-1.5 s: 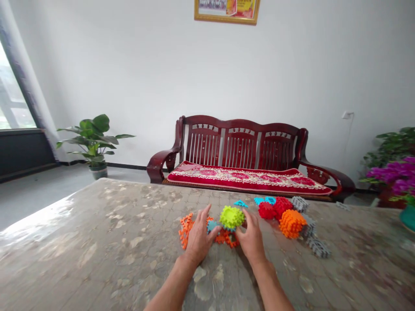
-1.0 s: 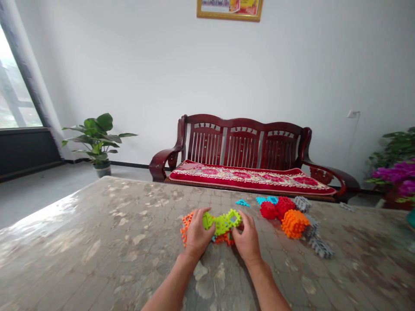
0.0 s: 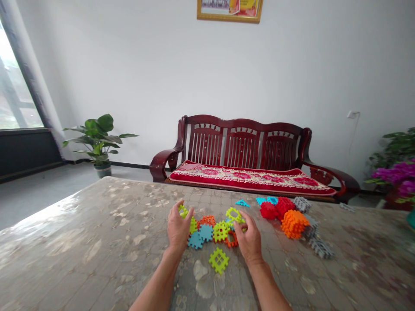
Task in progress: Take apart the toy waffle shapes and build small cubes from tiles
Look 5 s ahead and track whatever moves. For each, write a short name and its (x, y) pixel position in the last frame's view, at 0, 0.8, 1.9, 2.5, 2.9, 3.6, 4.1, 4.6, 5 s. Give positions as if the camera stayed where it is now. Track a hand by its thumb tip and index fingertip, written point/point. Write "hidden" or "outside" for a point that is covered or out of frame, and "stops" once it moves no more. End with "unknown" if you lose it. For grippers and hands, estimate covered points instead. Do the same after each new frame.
solid lime green waffle tile: (182, 211) (174, 218) (174, 218) (174, 218) (174, 218) (195, 228) stops
left hand: (191, 207)/(184, 202) (207, 223)/(202, 205) (202, 214)/(197, 202) (211, 235)/(210, 212) (206, 219)/(208, 209) (185, 214)/(182, 208) (188, 215)/(188, 211) stops
right hand: (237, 222)/(239, 212) (223, 238)/(220, 216) (231, 224)/(230, 209) (235, 226)/(235, 216) (247, 222)/(247, 210) (265, 213)/(273, 203) (263, 210)/(271, 200) (263, 211)/(269, 204) (262, 212)/(267, 206)

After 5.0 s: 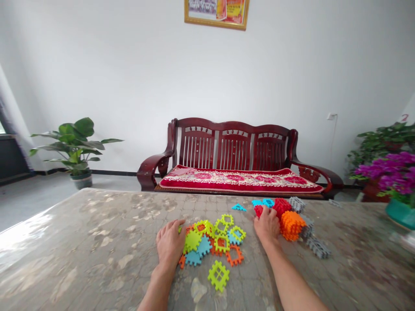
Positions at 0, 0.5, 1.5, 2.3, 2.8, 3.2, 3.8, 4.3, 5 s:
small red waffle tile cube: (261, 212) (259, 216) (217, 233) (210, 227) (209, 229) stops
solid lime green waffle tile: (193, 240) (196, 240) hidden (203, 253) stops
left hand: (182, 228)/(184, 222) (191, 225)/(193, 223) (219, 243)/(219, 220) (193, 225)/(189, 213) (186, 225)/(182, 215) (188, 224)/(183, 214) (188, 223)/(179, 220) (186, 222)/(177, 219) (176, 222)/(177, 220)
right hand: (259, 215)/(264, 208) (258, 220)/(259, 212) (223, 240)/(217, 224) (228, 235)/(230, 216) (233, 229)/(229, 223) (240, 225)/(235, 219) (240, 223)/(235, 216) (245, 226)/(239, 217) (296, 229)/(305, 224)

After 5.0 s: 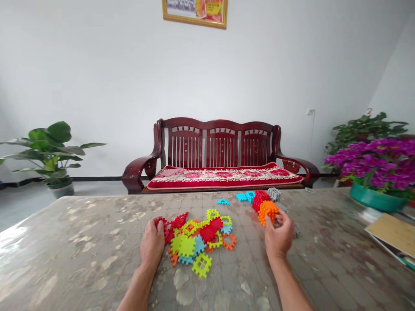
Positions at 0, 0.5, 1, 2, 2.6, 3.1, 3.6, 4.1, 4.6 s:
orange waffle tile block: (268, 213) (269, 214) (269, 214) (253, 214) (246, 213) stops
left hand: (160, 221)/(162, 220) (155, 223)/(147, 217) (156, 224)/(152, 218) (157, 225)/(155, 217) (158, 225)/(157, 217) (164, 225)/(166, 218) (169, 225)/(171, 221) stops
right hand: (270, 217)/(278, 212) (263, 221)/(284, 213) (266, 220)/(281, 216) (257, 223)/(265, 213) (263, 227)/(263, 213) stops

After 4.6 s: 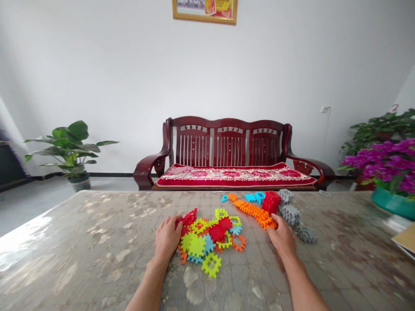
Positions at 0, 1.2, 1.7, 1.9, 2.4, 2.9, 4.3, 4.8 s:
small red waffle tile cube: (202, 226) (209, 228) (210, 229) (210, 229) (210, 229) hidden hidden hidden
orange waffle tile block: (256, 213) (252, 211) (242, 206) (242, 207) (235, 210) (211, 217) (207, 218) (211, 222)
left hand: (180, 222)/(182, 218) (191, 222)/(192, 214) (189, 221)/(191, 215) (189, 221)/(191, 215) (189, 220)/(191, 215) (196, 222)/(197, 211) (195, 223)/(198, 215) (194, 221)/(197, 216)
right hand: (272, 227)/(271, 215) (258, 218)/(259, 205) (243, 212)/(238, 199) (244, 212)/(237, 204) (234, 211)/(225, 205) (213, 217)/(207, 208) (216, 218)/(212, 206) (251, 215)/(248, 204)

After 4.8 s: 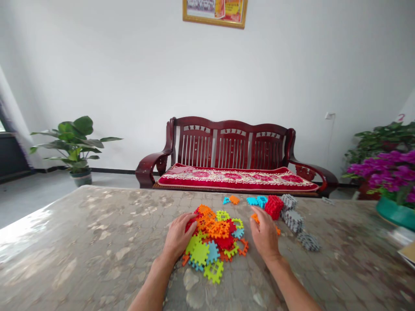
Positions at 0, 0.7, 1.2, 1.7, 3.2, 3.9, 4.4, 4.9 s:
left hand: (195, 222)/(198, 217) (191, 222)/(194, 218) (190, 223)/(194, 219) (193, 222)/(196, 219) (184, 221)/(190, 215) (220, 239)/(224, 228) (210, 231)/(212, 225) (196, 222)/(199, 214)
right hand: (253, 219)/(251, 208) (261, 224)/(266, 212) (260, 225)/(261, 215) (259, 224)/(257, 216) (231, 222)/(230, 211) (218, 240)/(219, 212) (253, 221)/(252, 211) (261, 226)/(260, 217)

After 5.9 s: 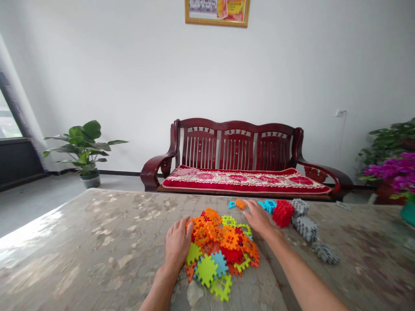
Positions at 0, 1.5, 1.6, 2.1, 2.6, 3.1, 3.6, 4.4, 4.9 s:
blue triangular waffle tile: (231, 205) (243, 217) (244, 217) (214, 222) (213, 229) stops
bunch of bright blue waffle tiles: (267, 206) (267, 206) (267, 206) (267, 206) (264, 204) (259, 202) (252, 213) (257, 223) (241, 219)
left hand: (189, 224)/(190, 219) (198, 226)/(200, 220) (197, 226)/(201, 221) (194, 222)/(200, 217) (197, 224)/(202, 219) stops
right hand: (246, 211)/(242, 201) (248, 217)/(245, 215) (249, 218)/(246, 215) (221, 221)/(217, 214) (252, 208)/(252, 195) (253, 205)/(255, 201) (247, 218)/(250, 211) (256, 227)/(254, 217) (241, 219)/(237, 210)

